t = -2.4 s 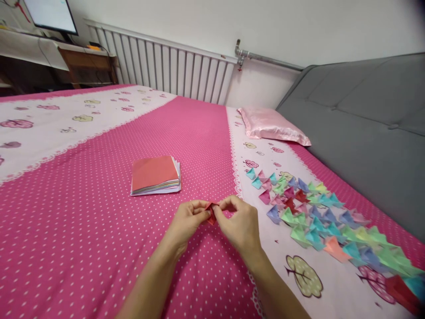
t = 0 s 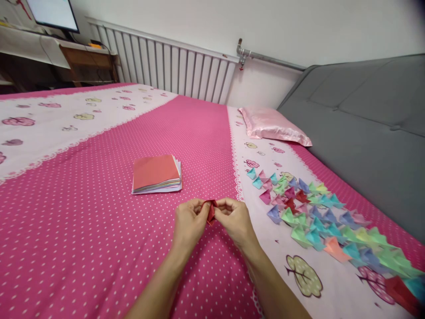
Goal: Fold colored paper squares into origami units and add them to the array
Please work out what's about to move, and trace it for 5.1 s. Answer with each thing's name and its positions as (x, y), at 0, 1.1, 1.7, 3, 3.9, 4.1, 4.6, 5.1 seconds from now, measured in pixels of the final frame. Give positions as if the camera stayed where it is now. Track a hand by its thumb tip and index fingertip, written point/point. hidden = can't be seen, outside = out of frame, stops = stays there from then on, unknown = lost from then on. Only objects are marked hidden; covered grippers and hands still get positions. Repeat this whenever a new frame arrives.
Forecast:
red origami unit: (211, 211) (218, 209) (203, 202) (215, 208) (215, 212) stops
left hand: (212, 203)/(213, 213) (221, 213)/(227, 205) (199, 197)/(209, 188) (214, 205)/(219, 194) (214, 212)/(218, 216) stops
right hand: (213, 209)/(210, 208) (227, 203)/(219, 193) (218, 204)/(218, 190) (216, 201)/(217, 201) (218, 204)/(212, 204) (218, 204)/(213, 203) (218, 209)/(212, 204) (215, 215)/(212, 204)

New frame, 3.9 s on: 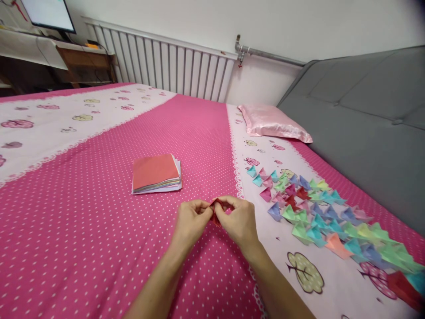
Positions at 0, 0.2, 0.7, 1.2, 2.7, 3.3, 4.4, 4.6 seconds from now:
left hand: (214, 210)/(217, 214) (213, 210)/(218, 214) (214, 209)/(217, 215) (214, 209)/(216, 214) (215, 211)/(218, 220) (218, 206)/(222, 205) (216, 213)/(215, 211) (218, 213)/(216, 211)
right hand: (217, 203)/(212, 203) (218, 202)/(212, 202) (217, 208)/(212, 202) (215, 214)/(212, 203) (218, 207)/(213, 204) (221, 203)/(216, 202) (219, 206)/(215, 202) (220, 208)/(217, 203)

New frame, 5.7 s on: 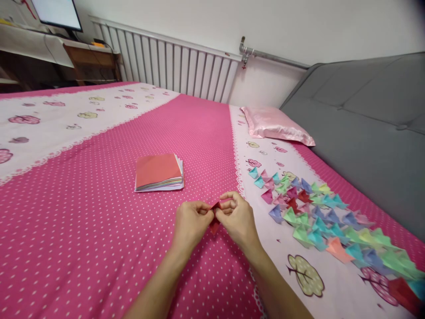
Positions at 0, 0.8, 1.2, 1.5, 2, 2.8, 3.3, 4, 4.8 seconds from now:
red origami unit: (215, 215) (217, 216) (218, 214) (216, 208) (221, 212) (406, 317) (383, 279) (377, 267) (375, 279)
left hand: (213, 212)/(216, 215) (210, 214)/(216, 217) (213, 211)/(215, 215) (213, 198)/(216, 207) (207, 193)/(216, 206) unknown
right hand: (217, 209)/(220, 200) (219, 206)/(214, 202) (219, 206)/(213, 202) (222, 205)/(216, 192) (223, 203)/(217, 205) outside/(408, 301) outside/(412, 274) (403, 293)/(389, 282) outside

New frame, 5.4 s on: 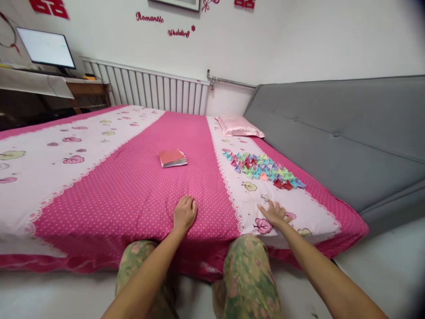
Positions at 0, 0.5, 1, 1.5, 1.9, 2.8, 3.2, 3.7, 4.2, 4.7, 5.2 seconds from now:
left hand: (195, 202)/(196, 198) (157, 193)/(151, 185) (149, 198)/(143, 190) (147, 196)/(142, 190) (146, 195)/(140, 190) (146, 195)/(141, 191) (147, 195)/(141, 191) (147, 194)/(142, 190) (147, 195)/(144, 190) (150, 182)/(143, 180) (177, 159)/(173, 155)

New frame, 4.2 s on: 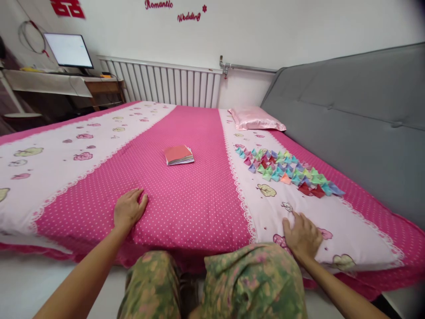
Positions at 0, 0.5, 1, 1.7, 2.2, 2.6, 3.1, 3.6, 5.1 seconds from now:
red paper square: (177, 152) (177, 152) (177, 152) (178, 152) (175, 151) (177, 151) (178, 150) (178, 151) (227, 180)
left hand: (147, 196)/(144, 190) (149, 182)/(144, 178) (182, 155)/(177, 151) (184, 158)/(181, 155) (182, 154)/(182, 156) (185, 157)/(183, 156) (184, 157)/(181, 156) (184, 158)/(180, 156) (232, 192)/(234, 191)
right hand: (287, 219)/(295, 212) (266, 194)/(275, 187) (227, 172)/(228, 168) (226, 174)/(226, 171) (225, 174)/(225, 171) (225, 175)/(225, 171) (225, 175)/(225, 171) (225, 175)/(226, 171) (241, 164)/(242, 160)

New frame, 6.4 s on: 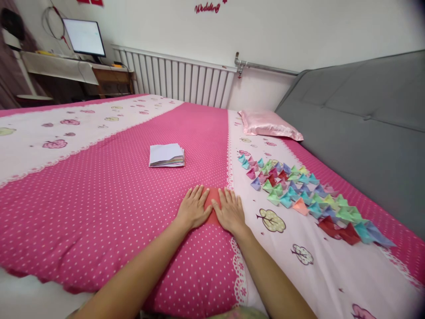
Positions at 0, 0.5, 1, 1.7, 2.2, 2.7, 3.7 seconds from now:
red paper square: (212, 206) (216, 206) (217, 205) (213, 205) (215, 206) (211, 187) (212, 199)
left hand: (212, 204)/(209, 190) (191, 191)/(185, 176) (213, 209)/(214, 193) (208, 198)/(198, 186) (193, 184)/(197, 191) (182, 182)/(188, 181) (206, 194)/(202, 177)
right hand: (214, 201)/(221, 189) (240, 188)/(248, 174) (204, 207)/(206, 190) (219, 197)/(229, 187) (232, 190)/(232, 185) (233, 190)/(234, 189) (219, 202)/(218, 193)

